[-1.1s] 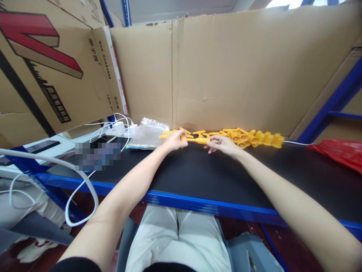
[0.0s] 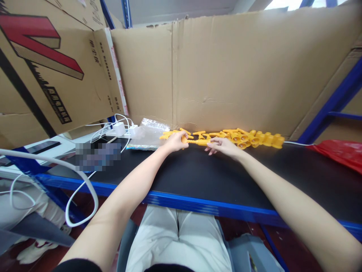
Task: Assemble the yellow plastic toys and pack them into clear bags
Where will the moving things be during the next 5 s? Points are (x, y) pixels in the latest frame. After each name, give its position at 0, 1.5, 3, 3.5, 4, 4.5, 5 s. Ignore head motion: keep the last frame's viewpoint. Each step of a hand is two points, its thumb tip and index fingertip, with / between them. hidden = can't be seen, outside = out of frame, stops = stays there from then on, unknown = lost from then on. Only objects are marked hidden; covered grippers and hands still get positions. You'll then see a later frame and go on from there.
yellow plastic corkscrew toy: (199, 142) (219, 127) hidden hidden hidden hidden hidden
yellow plastic flared toy body: hidden hidden hidden hidden (261, 157) (208, 152) (203, 146)
left hand: (186, 145)/(187, 139) (174, 144)/(180, 138) (168, 138)/(170, 134) (171, 137)/(174, 135) (176, 140)/(177, 138) (178, 142)/(180, 141) (181, 139)/(182, 137)
right hand: (207, 144)/(205, 143) (223, 130)/(221, 127) (266, 140)/(277, 132) unknown

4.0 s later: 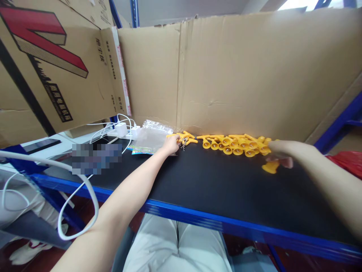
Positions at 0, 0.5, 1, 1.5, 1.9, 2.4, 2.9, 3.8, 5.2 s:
yellow plastic flared toy body: (271, 166) (213, 158) (208, 151) (214, 155) (213, 150) (209, 148) (205, 145) stops
yellow T-handle with metal spiral: hidden hidden (183, 139) (184, 142) (185, 145) stops
left hand: (179, 143)/(180, 141) (181, 145)/(183, 145) (184, 142)/(185, 141) (185, 144)/(185, 141) (185, 147)/(184, 145) (186, 148)/(185, 145) (188, 150)/(187, 147) stops
right hand: (263, 156)/(273, 158) (209, 155)/(216, 156) (205, 156)/(208, 154) (219, 159)/(216, 153) (217, 156)/(217, 149) (211, 154)/(211, 149) (208, 149)/(209, 144) (208, 142)/(209, 155) (206, 148)/(207, 150)

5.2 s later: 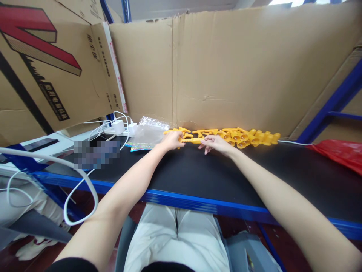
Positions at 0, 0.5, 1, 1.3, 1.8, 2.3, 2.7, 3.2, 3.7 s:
yellow plastic flared toy body: (198, 141) (197, 140) (197, 142) (197, 142) (197, 142) (215, 124) (227, 133) (225, 132) (211, 130)
yellow T-handle with metal spiral: (182, 140) (182, 140) (182, 141) (182, 141) (183, 141) (200, 118) (219, 129) (217, 127) (209, 123)
left hand: (184, 144)/(183, 139) (184, 145)/(182, 140) (184, 145)/(182, 140) (184, 145)/(183, 140) (183, 144)/(182, 140) (185, 139)/(185, 125) (182, 140)/(184, 130) (182, 141)/(183, 131) (179, 139)/(182, 132)
right hand: (200, 141)/(201, 143) (199, 142)/(199, 141) (199, 143)/(201, 142) (199, 139)/(201, 146) (200, 137)/(200, 144) (216, 123)/(218, 123) (224, 133)/(226, 128) (222, 133)/(224, 127) (210, 132)/(208, 132)

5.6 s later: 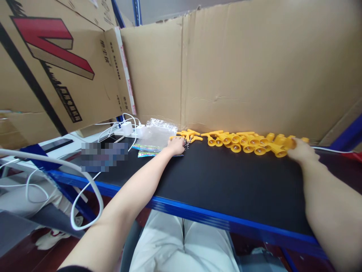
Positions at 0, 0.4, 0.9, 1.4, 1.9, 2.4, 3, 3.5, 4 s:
yellow plastic flared toy body: (292, 144) (296, 151) (271, 150) (246, 148) (220, 147) (217, 150) (213, 148) (209, 147) (213, 146)
yellow T-handle with metal spiral: hidden hidden hidden hidden (179, 141) (188, 141) (189, 143) (192, 144) (195, 145)
left hand: (181, 147)/(184, 146) (181, 147)/(184, 141) (178, 147)/(182, 140) (177, 145)/(179, 143) (175, 143)/(179, 140) (184, 142)/(187, 139) (185, 144)/(188, 142) (191, 148)/(193, 144) (193, 148)/(194, 144)
right hand: (286, 148)/(293, 139) (297, 143)/(309, 142) unknown

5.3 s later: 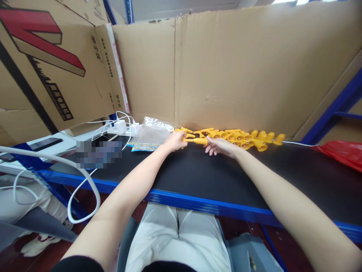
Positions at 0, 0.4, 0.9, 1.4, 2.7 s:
yellow plastic flared toy body: (201, 141) (200, 140) (200, 141) (200, 142) (237, 118)
yellow T-handle with metal spiral: (186, 140) (185, 140) (185, 141) (185, 141) (222, 112)
right hand: (206, 138)/(205, 147) (205, 146)/(203, 138) (204, 144)/(203, 141) (204, 144)/(202, 142) (234, 125)/(237, 116)

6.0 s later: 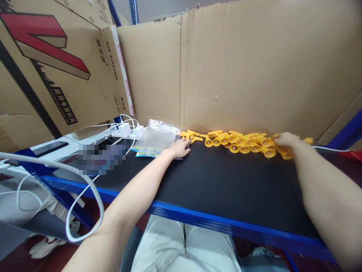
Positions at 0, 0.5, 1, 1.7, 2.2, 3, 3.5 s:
yellow plastic flared toy body: hidden (283, 129) (227, 143) (215, 150) stops
left hand: (190, 149)/(192, 142) (192, 149)/(194, 144) (192, 148)/(193, 144) (191, 130)/(193, 130) (200, 141)/(197, 144) (193, 140)/(190, 139) (191, 141)/(188, 142)

